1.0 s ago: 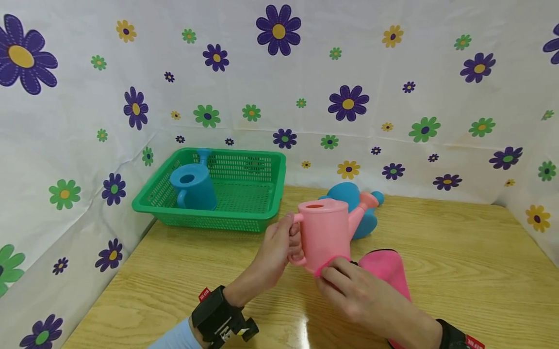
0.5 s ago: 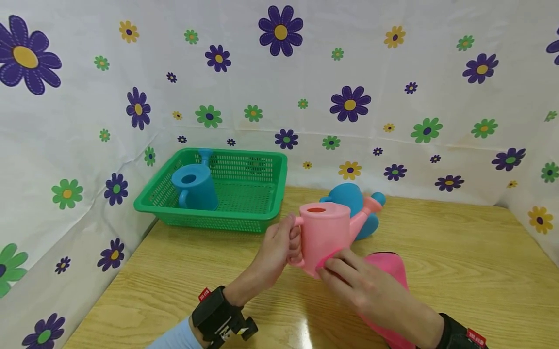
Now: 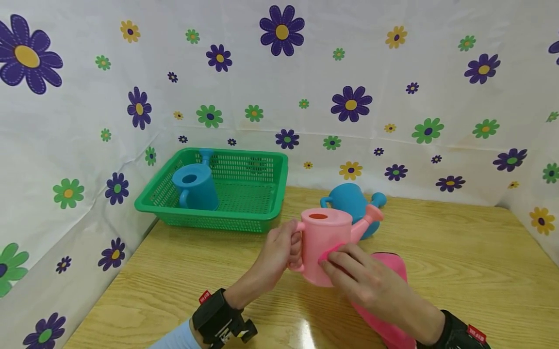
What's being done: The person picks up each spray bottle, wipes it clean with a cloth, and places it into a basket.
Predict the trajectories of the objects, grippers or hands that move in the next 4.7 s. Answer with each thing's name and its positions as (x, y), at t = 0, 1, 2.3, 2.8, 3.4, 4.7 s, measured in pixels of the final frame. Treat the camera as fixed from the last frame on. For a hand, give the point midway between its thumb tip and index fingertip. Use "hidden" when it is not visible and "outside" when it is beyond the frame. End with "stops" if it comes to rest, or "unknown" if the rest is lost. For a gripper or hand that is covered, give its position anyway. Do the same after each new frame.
pink watering can: (326, 245) (325, 257) (325, 255) (319, 240) (314, 228) (326, 252)
pink cleaning cloth: (387, 274) (377, 312) (378, 311) (380, 320) (382, 321) (383, 311)
left hand: (285, 229) (289, 237) (286, 236) (277, 227) (268, 219) (284, 232)
right hand: (313, 266) (321, 251) (319, 259) (316, 269) (314, 274) (328, 253)

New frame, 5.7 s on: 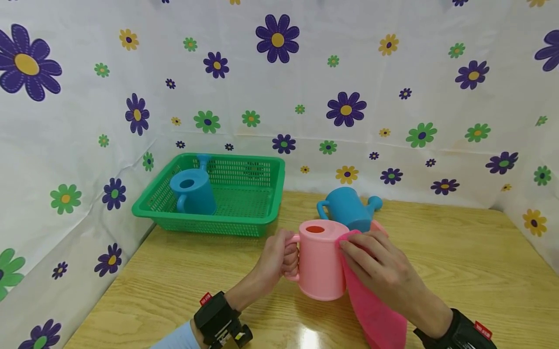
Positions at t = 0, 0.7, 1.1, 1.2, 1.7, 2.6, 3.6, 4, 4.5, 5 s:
pink watering can: (322, 260) (319, 257) (317, 252) (315, 250) (310, 245) (305, 241) (312, 249) (312, 253) (312, 248) (315, 252)
pink cleaning cloth: (374, 307) (374, 311) (375, 314) (375, 314) (377, 319) (381, 320) (373, 309) (368, 303) stops
left hand: (281, 239) (276, 238) (273, 235) (272, 234) (265, 230) (259, 228) (268, 237) stops
right hand: (330, 250) (325, 258) (323, 263) (322, 264) (321, 275) (322, 275) (325, 251) (327, 243) stops

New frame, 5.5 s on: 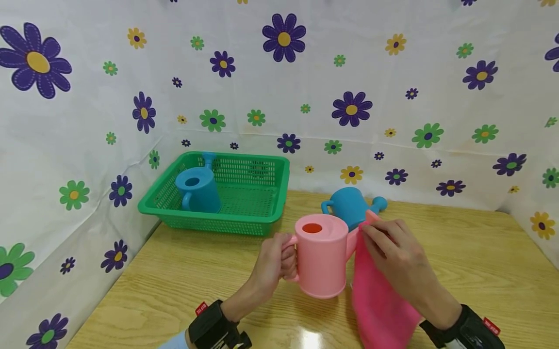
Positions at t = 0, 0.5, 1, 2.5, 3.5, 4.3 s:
right hand: (349, 230) (360, 223) (356, 224) (331, 253) (338, 245) (354, 230)

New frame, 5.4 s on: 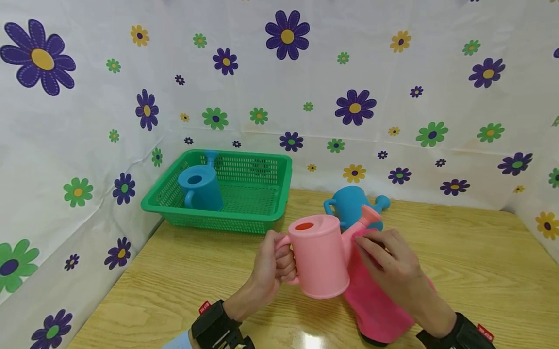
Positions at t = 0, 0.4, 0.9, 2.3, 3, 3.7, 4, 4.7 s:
pink watering can: (320, 257) (318, 255) (321, 256) (327, 248) (344, 273) (345, 281) (344, 283) (336, 275)
pink cleaning cloth: (377, 301) (376, 306) (375, 306) (437, 260) (433, 274) (395, 280) (391, 284) (392, 303)
left hand: (272, 242) (272, 241) (276, 245) (287, 252) (302, 278) (304, 294) (303, 296) (301, 288)
right hand: (344, 242) (335, 255) (336, 257) (413, 219) (363, 231) (327, 241) (326, 243) (332, 271)

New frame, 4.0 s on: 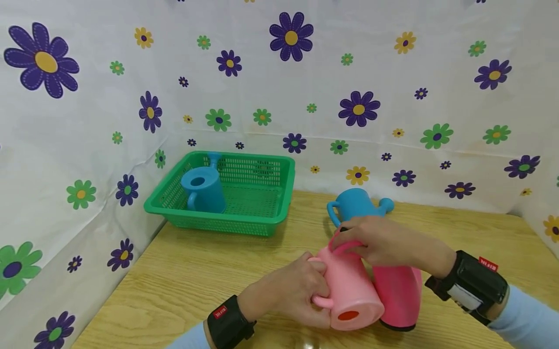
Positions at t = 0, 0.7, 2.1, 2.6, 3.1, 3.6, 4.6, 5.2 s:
pink watering can: (349, 286) (341, 278) (333, 273) (337, 278) (340, 282) (340, 282) (338, 273) (328, 267)
pink cleaning cloth: (397, 288) (398, 307) (402, 314) (396, 302) (399, 294) (398, 289) (405, 290) (408, 305)
left hand: (308, 299) (305, 291) (298, 288) (301, 296) (302, 300) (299, 297) (297, 292) (289, 286)
right hand: (331, 245) (337, 274) (340, 278) (339, 262) (341, 249) (338, 240) (340, 242) (346, 264)

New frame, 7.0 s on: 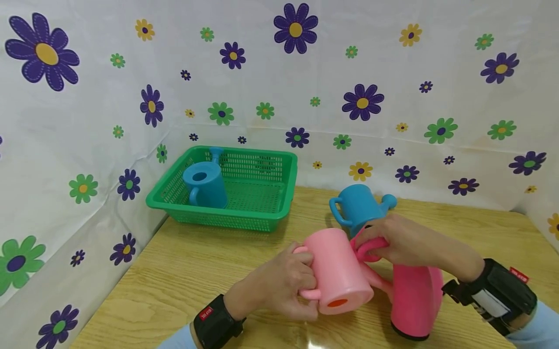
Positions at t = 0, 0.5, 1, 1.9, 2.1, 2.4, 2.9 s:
pink watering can: (337, 270) (338, 271) (338, 267) (321, 254) (321, 255) (323, 255) (327, 258)
pink cleaning cloth: (415, 293) (416, 292) (420, 295) (431, 303) (430, 305) (428, 310) (424, 310)
left hand: (297, 289) (297, 290) (296, 286) (284, 272) (284, 271) (287, 273) (290, 275)
right hand: (346, 251) (344, 247) (347, 255) (363, 260) (363, 264) (363, 270) (361, 270)

